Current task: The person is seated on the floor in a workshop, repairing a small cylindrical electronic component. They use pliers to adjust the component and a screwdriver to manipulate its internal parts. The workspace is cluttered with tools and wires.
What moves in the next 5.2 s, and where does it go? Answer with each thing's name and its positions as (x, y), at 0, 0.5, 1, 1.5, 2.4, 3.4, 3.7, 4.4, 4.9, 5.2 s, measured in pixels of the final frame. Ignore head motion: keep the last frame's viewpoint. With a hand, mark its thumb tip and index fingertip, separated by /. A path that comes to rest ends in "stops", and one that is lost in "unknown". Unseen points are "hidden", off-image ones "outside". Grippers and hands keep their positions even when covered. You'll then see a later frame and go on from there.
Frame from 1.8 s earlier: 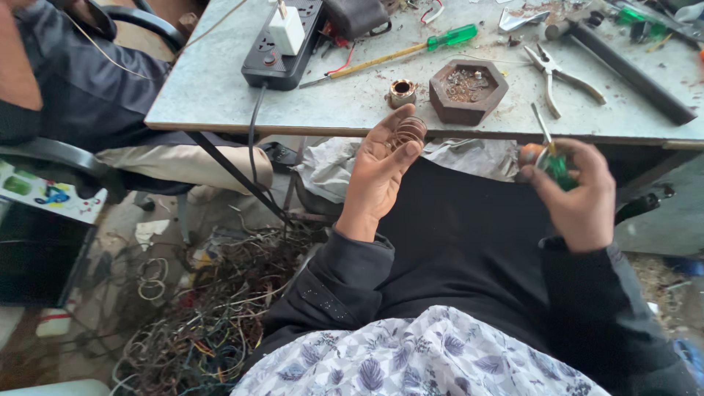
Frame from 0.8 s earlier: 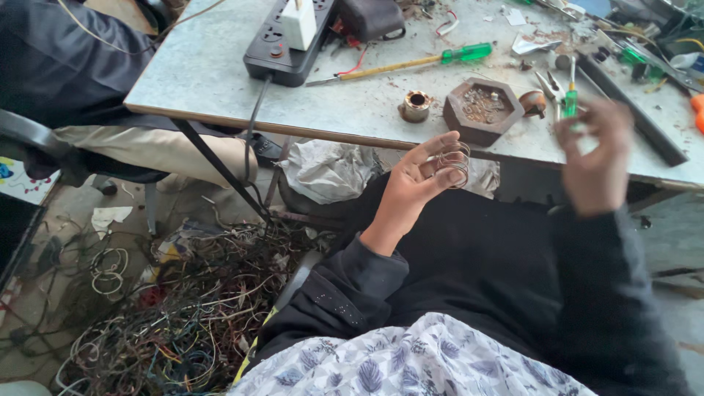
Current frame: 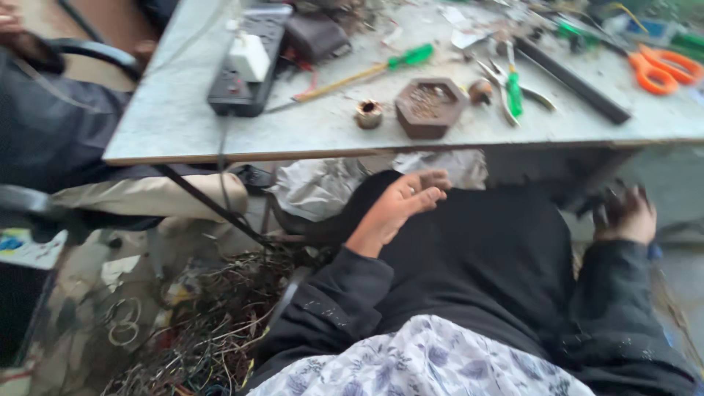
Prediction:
hollow metal socket ring: (368, 114) (368, 114) (368, 114) (368, 114) (368, 114) (368, 114) (368, 114) (371, 133) (460, 193) (497, 172)
left hand: (434, 192)/(443, 176) (419, 186)/(428, 181) (417, 184)/(427, 179) (417, 184)/(427, 179) (415, 187)/(425, 182) (410, 189)/(420, 185) (410, 179)/(412, 170) (378, 139)/(367, 124) (446, 181)/(469, 185) (451, 191)/(461, 190)
right hand: (636, 182)/(642, 173) (596, 187)/(602, 178) (575, 201)/(590, 189) (610, 183)/(602, 183) (591, 186)/(595, 180) (556, 228)/(577, 192) (558, 210)/(570, 212) (525, 199)/(514, 186) (452, 212)/(468, 164) (493, 182)/(509, 158)

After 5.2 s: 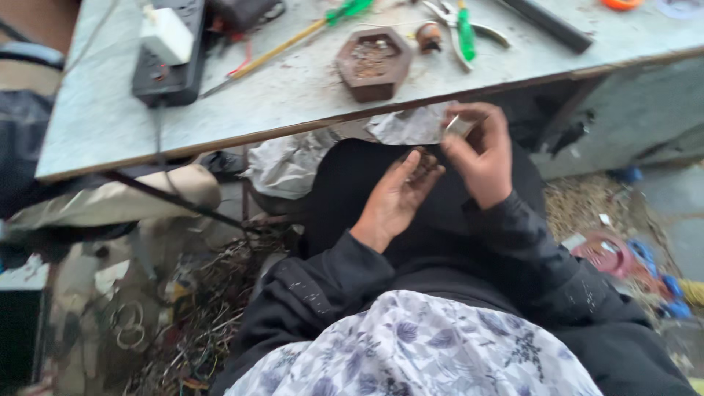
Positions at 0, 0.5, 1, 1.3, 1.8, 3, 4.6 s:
coiled wire spring: hidden (431, 169) (414, 162) (402, 154) (426, 159) hidden hidden
left hand: (411, 157)/(423, 154) (423, 163)/(427, 154) (400, 156)/(411, 144) (415, 159)/(401, 128) (428, 168)/(404, 127) (383, 163)/(399, 156) (479, 237)/(484, 220)
right hand: (448, 141)/(461, 113) (561, 116)/(575, 105) (520, 125)/(516, 117) (431, 185)/(433, 129) (421, 175)/(429, 131) (398, 189)/(394, 167) unknown

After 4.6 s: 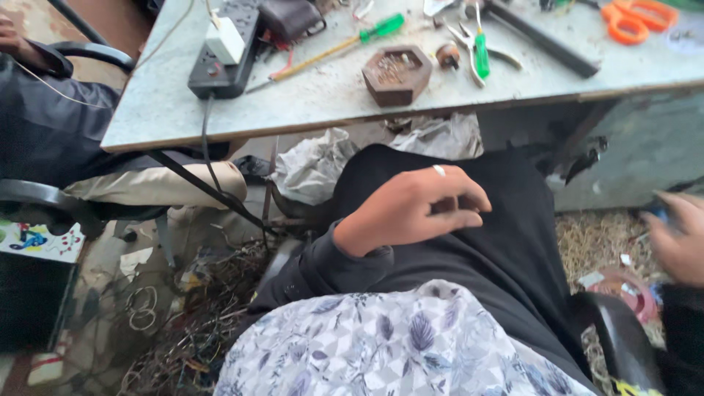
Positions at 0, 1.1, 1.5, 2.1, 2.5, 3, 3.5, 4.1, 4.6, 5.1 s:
copper-colored cylindrical component: (448, 55) (439, 157) (430, 183) (433, 187) (436, 184) (387, 163) (377, 153) (377, 154) (371, 156) (376, 168)
metal needle-nose pliers: (470, 43) (470, 43) (470, 43) (470, 43) (470, 43) (470, 43) (477, 51) (490, 41) (458, 155) (404, 218)
left hand: (476, 222)/(481, 206) (414, 176)/(409, 128) (417, 200)/(428, 155) (424, 205)/(430, 162) (429, 201)/(426, 167) (349, 151)/(382, 148) (313, 140)/(362, 140) (311, 137)/(355, 148) (315, 137)/(357, 147) (326, 149)/(375, 161)

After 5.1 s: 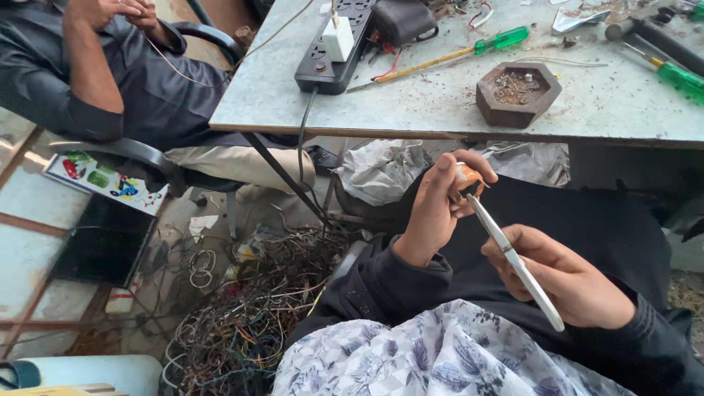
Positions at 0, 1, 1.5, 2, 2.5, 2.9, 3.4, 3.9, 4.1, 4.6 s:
copper-colored cylindrical component: (466, 180) (468, 196) (464, 211) (458, 206) (465, 204) (469, 200) (463, 190) stops
metal needle-nose pliers: (500, 240) (508, 237) (509, 246) (498, 251) (503, 244) (501, 237) (498, 229) (487, 227) stops
left hand: (439, 156)/(483, 176) (456, 173)/(489, 193) (453, 190)/(483, 206) (443, 186)/(474, 205) (451, 183)/(482, 196) (455, 177)/(491, 192) (456, 170)/(473, 187) (445, 161)/(475, 179) stops
right hand: (513, 258)/(487, 252) (527, 289)/(490, 250) (517, 286)/(484, 238) (517, 289)/(483, 240) (514, 276)/(488, 234) (500, 254)/(491, 233) (502, 247)/(494, 237) (492, 246)/(478, 234) (492, 249)/(494, 234) (491, 246)/(492, 236)

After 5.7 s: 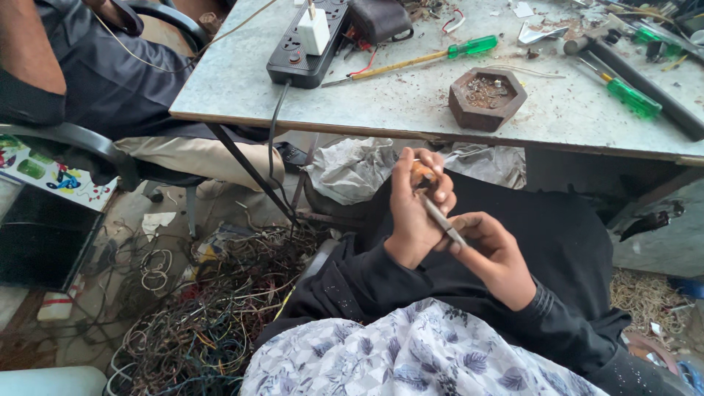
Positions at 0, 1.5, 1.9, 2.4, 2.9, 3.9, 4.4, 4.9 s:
copper-colored cylindrical component: (422, 176) (426, 175) (441, 183) (444, 179) (444, 177) (434, 180) stops
metal needle-nose pliers: (448, 228) (460, 227) (468, 221) (473, 219) (473, 220) (463, 219) (465, 225) (468, 224)
left hand: (402, 151)/(423, 166) (446, 169)/(436, 164) (414, 157)/(458, 181) (432, 153)/(451, 177) (427, 147)/(454, 165) (448, 164)/(441, 138) (447, 167)/(441, 124) (453, 169)/(468, 142)
right hand: (452, 248)/(448, 228) (451, 247)/(448, 221) (467, 247)/(457, 245) (474, 237)/(473, 249) (468, 235)/(475, 244) (463, 242)/(457, 249) (465, 244)/(460, 254) (473, 244)/(471, 260)

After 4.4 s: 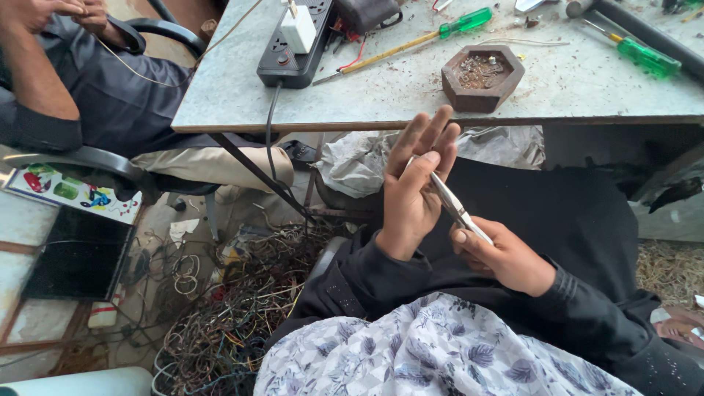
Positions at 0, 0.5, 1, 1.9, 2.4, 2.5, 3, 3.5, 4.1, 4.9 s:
copper-colored cylindrical component: (421, 172) (418, 174) (418, 174) (422, 168) (431, 171) (433, 170) (425, 166) (428, 165) (416, 195) (421, 204)
metal needle-nose pliers: (461, 215) (462, 214) (463, 215) (452, 209) (452, 212) (453, 211) (449, 209) (455, 209) (449, 223) (454, 235)
left hand: (431, 158)/(420, 115) (436, 160)/(448, 130) (439, 160)/(451, 137) (406, 134)/(421, 137) (419, 140)/(433, 133) (419, 140)/(433, 129) (400, 139)/(419, 127) (406, 143)/(423, 135) (398, 181)/(423, 177) (424, 164)/(441, 181)
right hand: (462, 234)/(458, 245) (468, 235)/(468, 251) (473, 235)/(471, 259) (461, 231)/(449, 216) (461, 232)/(443, 217) (463, 231)/(441, 219) (459, 232)/(441, 209) (461, 231)/(444, 204) (446, 244)/(446, 251) (458, 250)/(460, 272)

